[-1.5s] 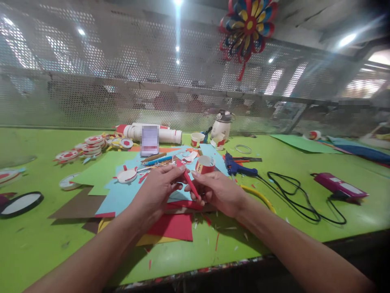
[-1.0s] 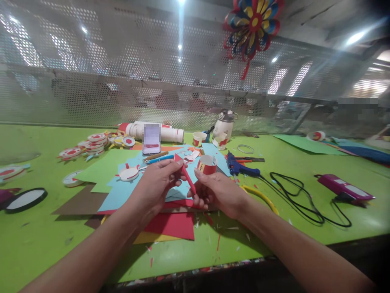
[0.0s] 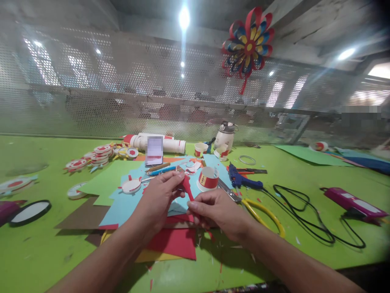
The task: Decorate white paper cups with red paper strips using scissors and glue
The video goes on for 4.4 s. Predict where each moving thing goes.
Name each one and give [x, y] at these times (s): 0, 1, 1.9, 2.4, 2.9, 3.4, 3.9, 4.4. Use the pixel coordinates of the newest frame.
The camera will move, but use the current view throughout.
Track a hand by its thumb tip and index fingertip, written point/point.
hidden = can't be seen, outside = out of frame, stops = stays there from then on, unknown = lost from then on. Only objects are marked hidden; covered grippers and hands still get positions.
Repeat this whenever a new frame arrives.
red paper strip: [190, 194] [191, 198] [197, 211] [197, 207] [196, 204] [196, 225] [182, 217] [186, 215]
left hand: [188, 174]/[187, 183] [195, 181]/[194, 186] [202, 193]/[203, 201] [190, 197]/[196, 199] [206, 192]/[197, 198] [168, 181]/[166, 185] [177, 247]/[187, 232] [185, 246]/[191, 226]
right hand: [186, 203]/[193, 219] [199, 184]/[199, 206] [202, 188]/[205, 194] [202, 187]/[204, 191] [201, 185]/[203, 192] [195, 200]/[199, 204] [179, 205]/[183, 206] [186, 208]/[188, 210]

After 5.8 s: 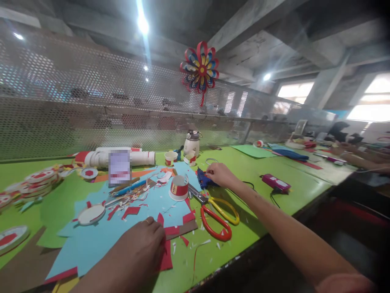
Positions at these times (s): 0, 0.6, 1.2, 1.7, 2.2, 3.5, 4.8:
blue hot glue gun: [204, 179] [203, 178] [212, 165] [238, 137] [191, 203] [209, 168] [202, 174]
left hand: [166, 240]/[164, 253] [157, 243]/[164, 248] [158, 243]/[164, 249] [161, 245]/[163, 252] [161, 246]/[167, 246] [152, 247]/[164, 241] unknown
right hand: [207, 173]/[208, 176] [212, 184]/[207, 178] [218, 171]/[214, 163] [235, 149]/[236, 138] [200, 208]/[206, 220] [213, 172]/[209, 167] [198, 177]/[198, 181]

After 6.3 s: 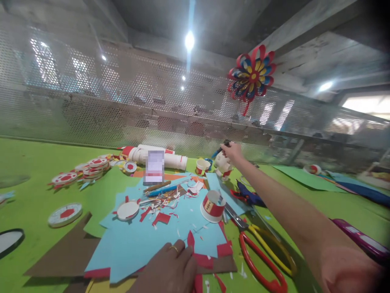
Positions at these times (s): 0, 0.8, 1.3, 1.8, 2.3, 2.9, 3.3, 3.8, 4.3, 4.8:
blue and black permanent marker: [219, 150] [241, 221] [223, 229] [216, 228] [213, 227] [213, 228] [212, 228] [212, 229] [210, 230] [223, 227]
left hand: [192, 266]/[191, 269] [188, 281]/[200, 275] [186, 288]/[198, 271] [189, 287]/[198, 270] [189, 284]/[194, 271] [190, 281]/[193, 275] [191, 281]/[193, 275] [189, 281]/[193, 276] [187, 283]/[194, 273] [187, 288]/[192, 278]
right hand: [220, 144]/[222, 143] [244, 212]/[241, 214] [227, 232]/[223, 224] [218, 233]/[216, 225] [216, 231]/[214, 224] [216, 232]/[214, 225] [215, 231]/[214, 224] [215, 234]/[213, 225] [211, 237]/[210, 230] [227, 227]/[225, 223]

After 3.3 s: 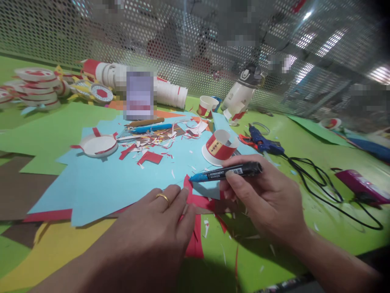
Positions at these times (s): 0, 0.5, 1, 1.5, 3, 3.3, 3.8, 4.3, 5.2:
blue and black permanent marker: [226, 173] [225, 173] [223, 175] [254, 173] [222, 175] [220, 178] [219, 175] [264, 172] [223, 179]
right hand: [227, 176]/[225, 167] [226, 179]/[224, 169] [220, 183]/[219, 174] [255, 173]/[252, 166] [224, 179]/[222, 173] [217, 186]/[217, 178] [216, 181]/[216, 177] [263, 171]/[259, 165] [221, 186]/[223, 175]

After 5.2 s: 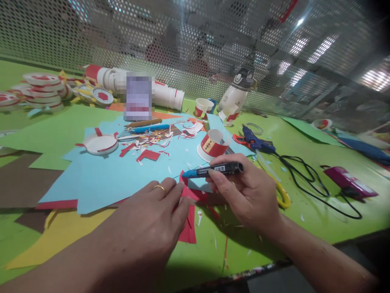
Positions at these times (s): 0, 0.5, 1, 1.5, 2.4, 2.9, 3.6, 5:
left hand: [179, 218]/[188, 208] [180, 219]/[191, 206] [183, 222]/[191, 206] [178, 219]/[186, 207] [180, 217]/[186, 204] [179, 217]/[186, 201] [178, 223]/[189, 204] [181, 203]/[183, 202]
right hand: [210, 177]/[212, 168] [210, 177]/[212, 168] [206, 179]/[208, 171] [212, 170]/[212, 167] [215, 171]/[217, 167] [212, 171]/[214, 168] [207, 181]/[208, 179] unknown

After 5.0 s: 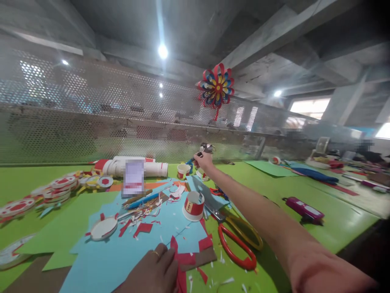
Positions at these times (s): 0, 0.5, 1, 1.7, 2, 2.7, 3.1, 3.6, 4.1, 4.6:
red paper strip: [174, 247] [174, 247] [174, 247] [175, 251] [175, 249] [175, 262] [169, 274] [173, 261] stops

